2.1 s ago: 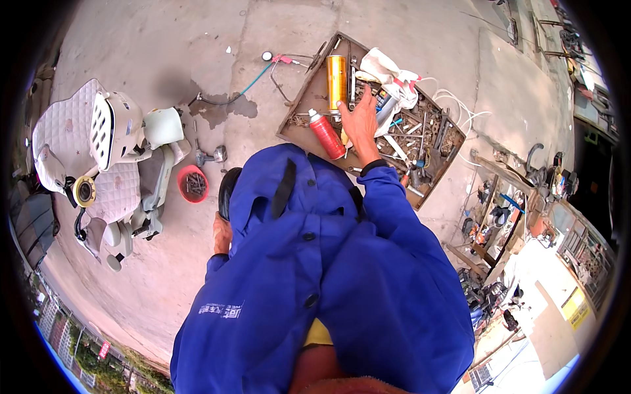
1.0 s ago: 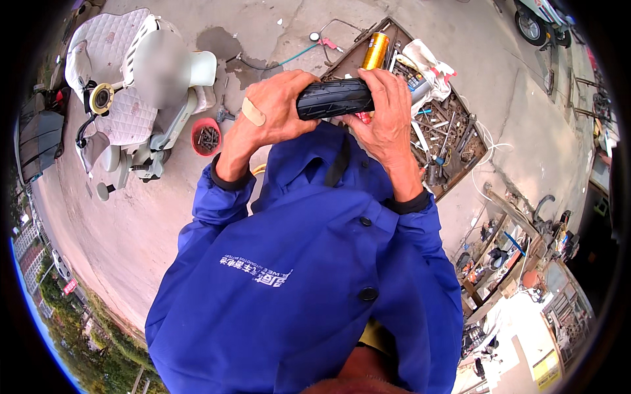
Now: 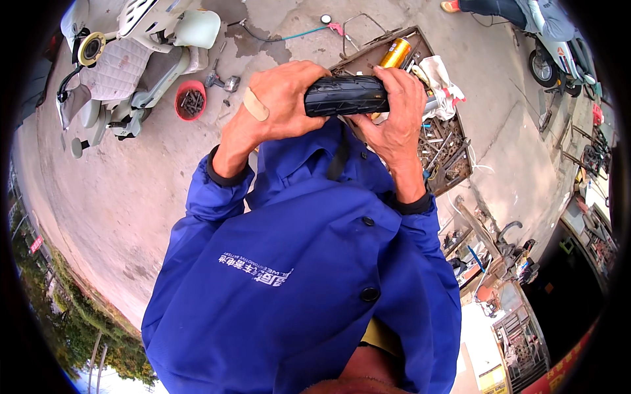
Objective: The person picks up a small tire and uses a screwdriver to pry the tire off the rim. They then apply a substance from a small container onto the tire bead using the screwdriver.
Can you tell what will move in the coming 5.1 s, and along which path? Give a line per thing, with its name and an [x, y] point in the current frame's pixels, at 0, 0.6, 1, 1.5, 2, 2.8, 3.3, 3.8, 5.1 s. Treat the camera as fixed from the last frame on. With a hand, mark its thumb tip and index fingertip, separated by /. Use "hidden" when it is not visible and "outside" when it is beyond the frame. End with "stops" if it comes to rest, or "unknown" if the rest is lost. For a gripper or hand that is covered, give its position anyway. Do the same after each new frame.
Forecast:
small black tire on rim: [345, 97] [355, 102] [358, 103] [350, 96] [359, 109] [416, 282] [442, 280] [471, 240] [515, 166]
left hand: [319, 111]/[326, 79] [328, 114]/[339, 81] [329, 115]/[339, 82] [322, 108]/[334, 75] [312, 110]/[333, 79] [405, 268]/[427, 271] [435, 273]/[452, 270] [465, 240]/[478, 231] [513, 171]/[516, 158]
right hand: [347, 110]/[376, 68] [357, 115]/[389, 76] [356, 115]/[390, 77] [351, 113]/[387, 74] [333, 122]/[375, 102] [405, 279]/[431, 290] [433, 279]/[453, 283] [467, 269]/[481, 271] [509, 255]/[509, 262]

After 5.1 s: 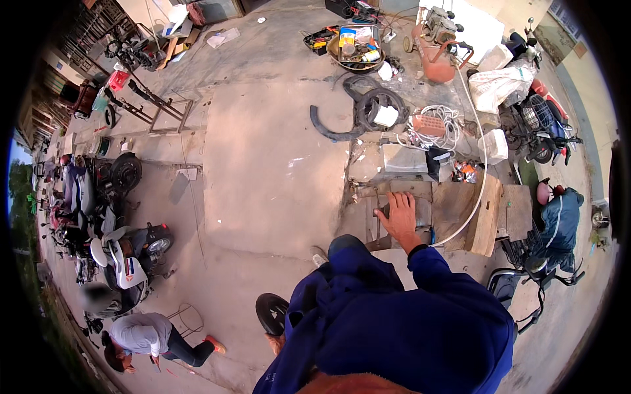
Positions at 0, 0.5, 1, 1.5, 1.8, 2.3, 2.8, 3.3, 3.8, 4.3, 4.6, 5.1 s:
small black tire on rim: [273, 314] [242, 249] [236, 176] [235, 138] [230, 123] [228, 101] [226, 108] [217, 111] [245, 79] [277, 84] [305, 96] [436, 149]
left hand: [282, 325]/[267, 325] [238, 260]/[225, 254] [228, 192]/[215, 186] [222, 148]/[209, 144] [218, 124]/[205, 123] [212, 103]/[201, 98] [210, 113]/[204, 106] [203, 114]/[196, 108] [226, 82]/[229, 71] [263, 78]/[271, 68] [295, 89]/[311, 80] [401, 119]/[437, 112]
right hand: [377, 213]/[387, 194] [383, 221]/[392, 203] [370, 148]/[375, 139] [350, 64]/[356, 63] [356, 57]/[365, 61] [357, 57]/[362, 63] [351, 64]/[356, 61] [350, 66]/[357, 65] [354, 105]/[358, 102] [170, 216]/[171, 225] [237, 193]/[235, 199] [233, 217]/[233, 223]

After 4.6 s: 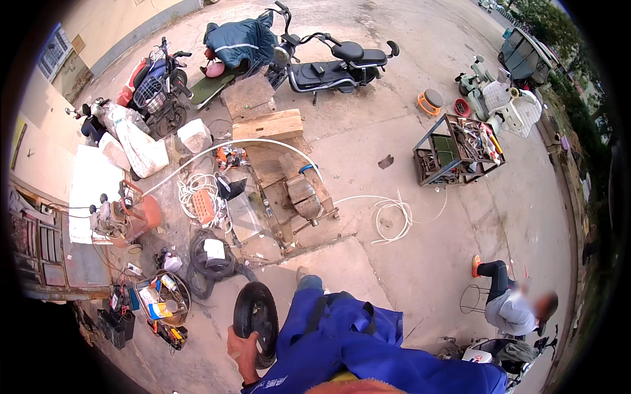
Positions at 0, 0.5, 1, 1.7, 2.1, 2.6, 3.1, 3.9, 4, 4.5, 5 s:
small black tire on rim: [256, 323] [269, 203] [332, 193] [334, 190] [336, 189] [338, 188] [336, 186] [337, 186] [338, 187] stops
black-handled screwdriver: hidden hidden hidden [379, 215] [369, 210] [367, 205] [355, 189] [370, 199] [373, 196] [369, 203] [358, 209]
left hand: [256, 334]/[238, 325] [261, 240]/[240, 213] [323, 215]/[315, 188] [334, 205]/[330, 183] [336, 204]/[333, 181] [338, 203]/[335, 183] [337, 199]/[333, 180] [338, 199]/[331, 177] [339, 201]/[333, 179] [339, 205]/[334, 181] [344, 203]/[336, 188]
right hand: [356, 330]/[360, 329] [377, 320]/[380, 317] [392, 345]/[393, 343] [376, 222]/[374, 205] [367, 214]/[365, 198] [367, 214]/[365, 196] [365, 205]/[358, 191] [364, 206]/[366, 195] [370, 204]/[373, 190] [366, 209]/[369, 199] [352, 225]/[355, 215]

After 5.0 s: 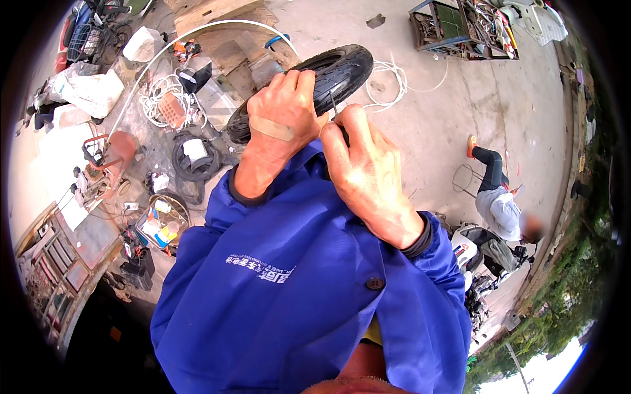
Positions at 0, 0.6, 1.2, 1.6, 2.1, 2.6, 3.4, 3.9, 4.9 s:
small black tire on rim: [312, 88] [304, 91] [298, 90] [302, 89] [302, 87] [302, 85] [303, 79] [297, 85] [298, 80]
black-handled screwdriver: [339, 125] [365, 79] [352, 115] [349, 127] [347, 122] [341, 117] [336, 105] [337, 82] [340, 109]
left hand: [322, 103]/[307, 85] [312, 117]/[306, 83] [301, 112]/[292, 78] [303, 114]/[296, 78] [303, 111]/[296, 75] [306, 106]/[297, 73] [305, 103]/[292, 70] [315, 107]/[304, 78] [300, 97]/[291, 66]
right hand: [333, 147]/[335, 137] [353, 92]/[359, 85] [343, 128]/[350, 118] [346, 136]/[344, 126] [345, 134]/[342, 123] [339, 133]/[334, 119] [338, 115]/[333, 96] [358, 111]/[356, 101] [338, 118]/[332, 93]

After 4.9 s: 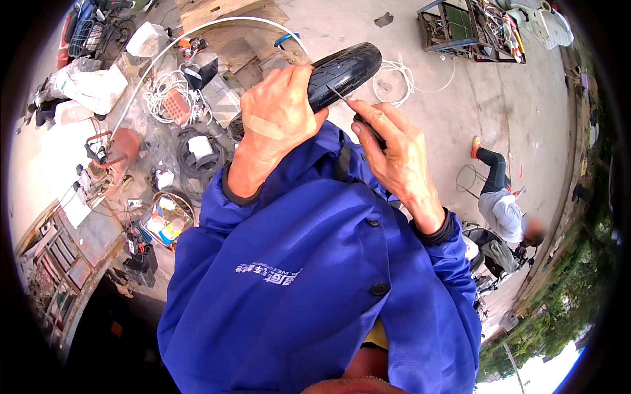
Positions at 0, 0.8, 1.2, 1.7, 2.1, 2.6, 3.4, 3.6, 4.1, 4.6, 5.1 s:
small black tire on rim: [315, 86] [324, 89] [322, 92] [322, 88] [320, 84] [319, 81] [320, 88] [318, 90] [313, 96] [315, 98] [319, 93]
black-handled screwdriver: [360, 119] [360, 114] [373, 119] [348, 136] [348, 131] [348, 133] [358, 114] [358, 114] [362, 126] [366, 119] [356, 120]
left hand: [317, 103]/[309, 71] [325, 107]/[319, 79] [323, 115]/[317, 81] [323, 110]/[315, 79] [324, 109]/[315, 74] [320, 106]/[311, 68] [321, 111]/[319, 75] [324, 115]/[320, 80] [335, 132]/[332, 95] [335, 141]/[336, 104] [333, 123]/[328, 90]
right hand: [357, 127]/[353, 103] [372, 125]/[367, 105] [367, 129]/[372, 95] [334, 138]/[334, 92] [335, 135]/[336, 90] [338, 137]/[337, 105] [369, 137]/[358, 111] [373, 141]/[358, 112] [380, 154]/[378, 142] [377, 149]/[378, 137] [367, 151]/[357, 116]

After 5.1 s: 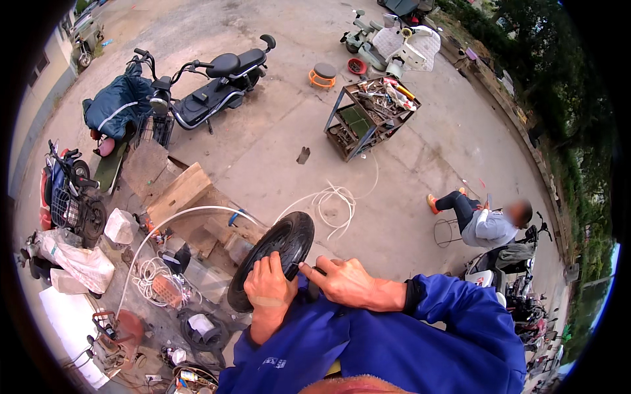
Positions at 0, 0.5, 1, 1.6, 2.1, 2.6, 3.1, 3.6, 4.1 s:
small black tire on rim: [273, 259] [273, 247] [276, 251] [276, 256] [285, 252] [286, 252] [284, 249] [280, 246] [280, 237]
black-handled screwdriver: [304, 268] [298, 251] [309, 253] [349, 236] [307, 242] [303, 245] [313, 240] [312, 255] [304, 264]
left hand: [293, 274]/[277, 255] [283, 257]/[267, 240] [284, 261]/[272, 243] [282, 269]/[271, 248] [281, 268]/[272, 248] [280, 264]/[274, 247] [278, 263]/[270, 246] [278, 261]/[267, 240] [269, 259]/[253, 237]
right hand: [323, 283]/[303, 265] [305, 263]/[296, 248] [313, 261]/[310, 247] [345, 243]/[347, 232] [288, 252]/[304, 239] [293, 250]/[302, 240] [303, 245]/[308, 235] [308, 261]/[308, 248] [305, 272]/[303, 259]

